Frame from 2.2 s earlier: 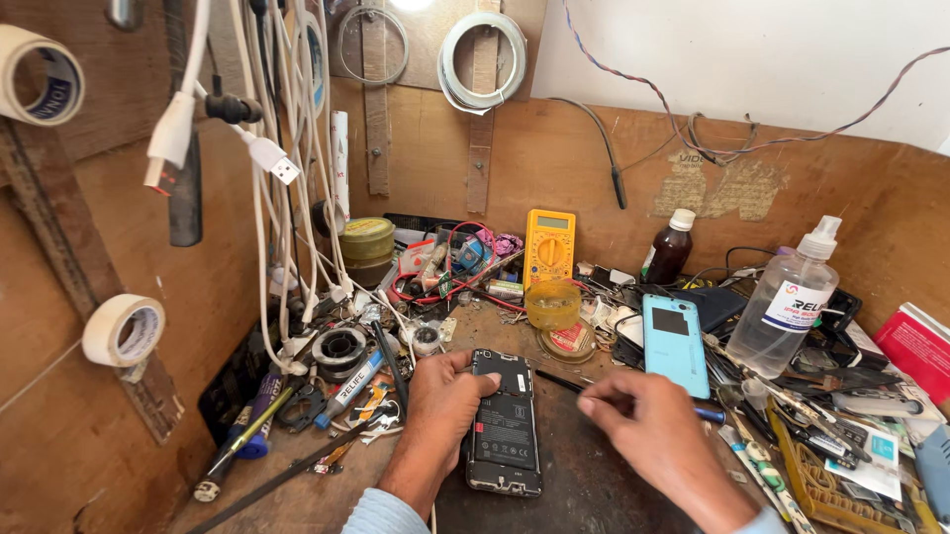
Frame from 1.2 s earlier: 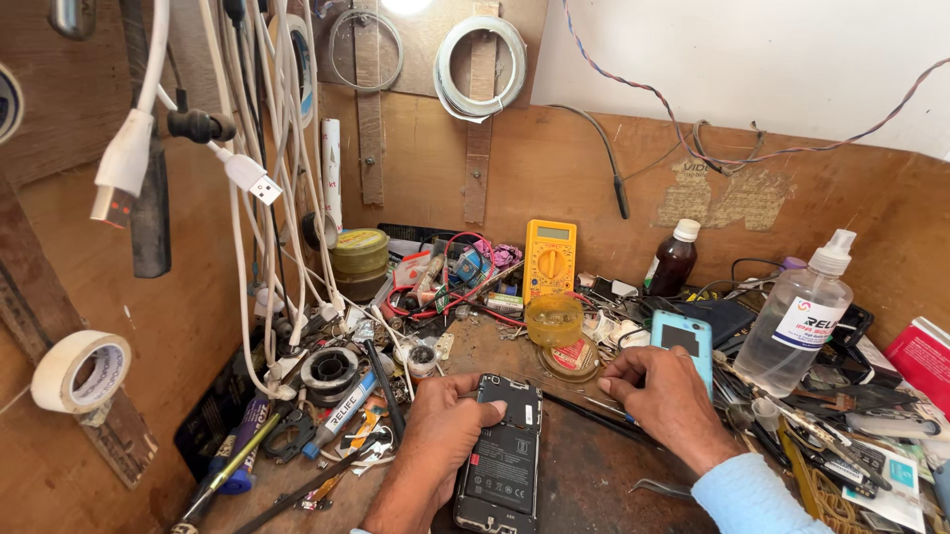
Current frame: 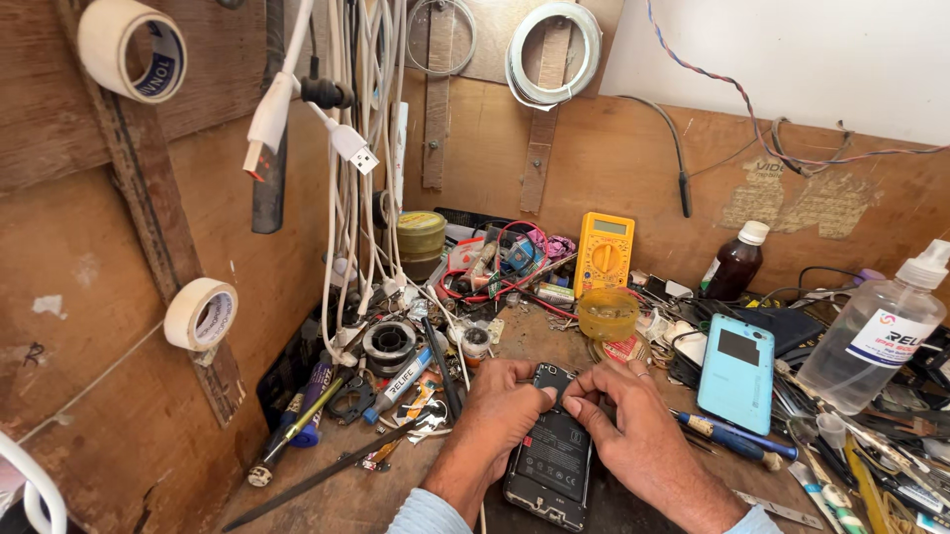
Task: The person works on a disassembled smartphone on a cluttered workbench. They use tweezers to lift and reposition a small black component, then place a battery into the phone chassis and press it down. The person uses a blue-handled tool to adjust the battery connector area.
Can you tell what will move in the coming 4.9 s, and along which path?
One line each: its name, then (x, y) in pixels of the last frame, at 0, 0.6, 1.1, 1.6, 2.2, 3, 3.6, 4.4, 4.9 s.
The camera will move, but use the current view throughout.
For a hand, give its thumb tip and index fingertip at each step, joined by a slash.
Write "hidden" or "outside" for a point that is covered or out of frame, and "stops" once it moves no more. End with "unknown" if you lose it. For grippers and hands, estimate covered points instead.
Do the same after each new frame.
right hand: (569, 404)/(573, 399) (573, 396)/(574, 399) (569, 404)/(577, 407) (571, 404)/(577, 397) (567, 397)/(585, 396) (574, 401)/(585, 402) (569, 403)/(582, 406) (569, 402)/(583, 407) (689, 413)/(690, 414)

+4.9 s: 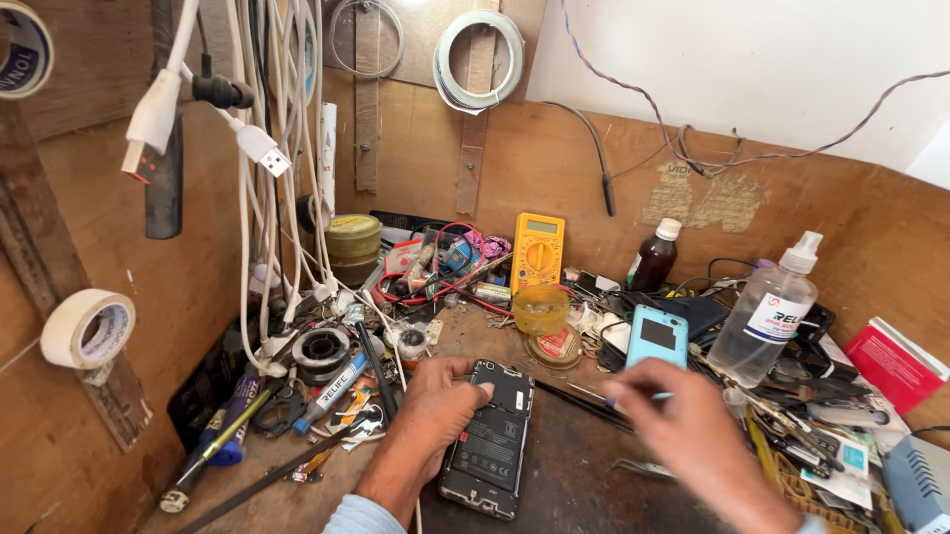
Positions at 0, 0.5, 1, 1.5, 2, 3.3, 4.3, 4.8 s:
slim blue precision screwdriver: (665, 413) (665, 413) (666, 411) (681, 353) (581, 356) (546, 371) (529, 364) (520, 349)
right hand: (619, 398)/(620, 400) (692, 431)/(678, 409) (687, 423)/(683, 404) (699, 349)/(692, 337) (581, 358)/(601, 323) (553, 367)/(560, 334) (528, 352)/(544, 343) (514, 346)/(524, 325)

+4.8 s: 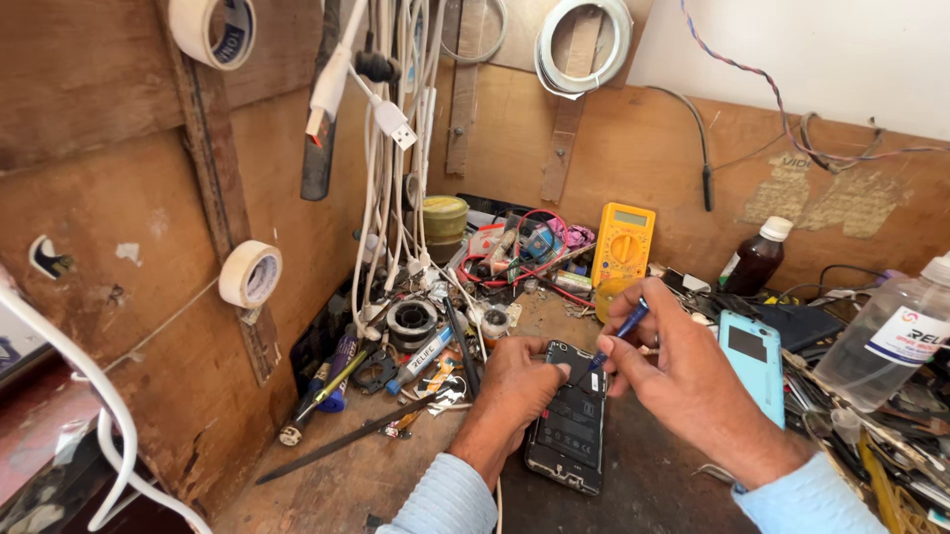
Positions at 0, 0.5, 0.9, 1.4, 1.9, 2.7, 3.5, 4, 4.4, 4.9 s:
opened black smartphone: (568, 417) (568, 418) (568, 419) (568, 419) (567, 422) (565, 418) (569, 431) stops
slim blue precision screwdriver: (615, 337) (617, 338) (620, 333) (620, 332) (618, 332) (696, 353) (655, 390) (577, 308) (566, 312) (628, 314)
left hand: (570, 369)/(573, 357) (567, 371)/(571, 356) (564, 373)/(563, 359) (566, 373)/(575, 360) (566, 365)/(575, 364) (562, 361)/(572, 360) (568, 356)/(577, 367) (576, 369)/(572, 385) stops
right hand: (598, 336)/(609, 316) (597, 336)/(627, 333) (593, 343)/(617, 313) (594, 344)/(614, 322) (597, 344)/(620, 322) (670, 314)/(660, 324) (610, 366)/(618, 386) (555, 318)/(564, 312) (543, 322)/(557, 317) (600, 322)/(618, 333)

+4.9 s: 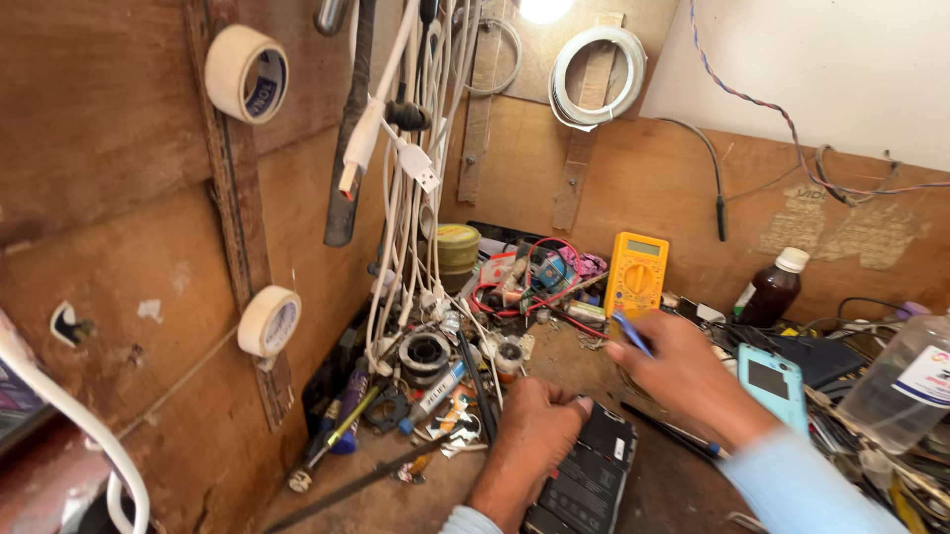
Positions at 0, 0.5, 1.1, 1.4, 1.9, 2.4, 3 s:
slim blue precision screwdriver: (641, 344) (715, 443) (687, 457) (685, 397) (631, 390) stops
left hand: (590, 402)/(585, 417) (583, 399)/(584, 413) (588, 412)/(594, 413) (595, 416)/(601, 415) (603, 424)/(601, 429) (602, 425)/(595, 431) (601, 425)/(603, 428)
right hand: (613, 352)/(631, 363) (674, 446)/(688, 445) (653, 464)/(679, 463) (654, 406)/(657, 407) (598, 393)/(598, 402) (601, 398)/(603, 394) (598, 395)/(599, 404)

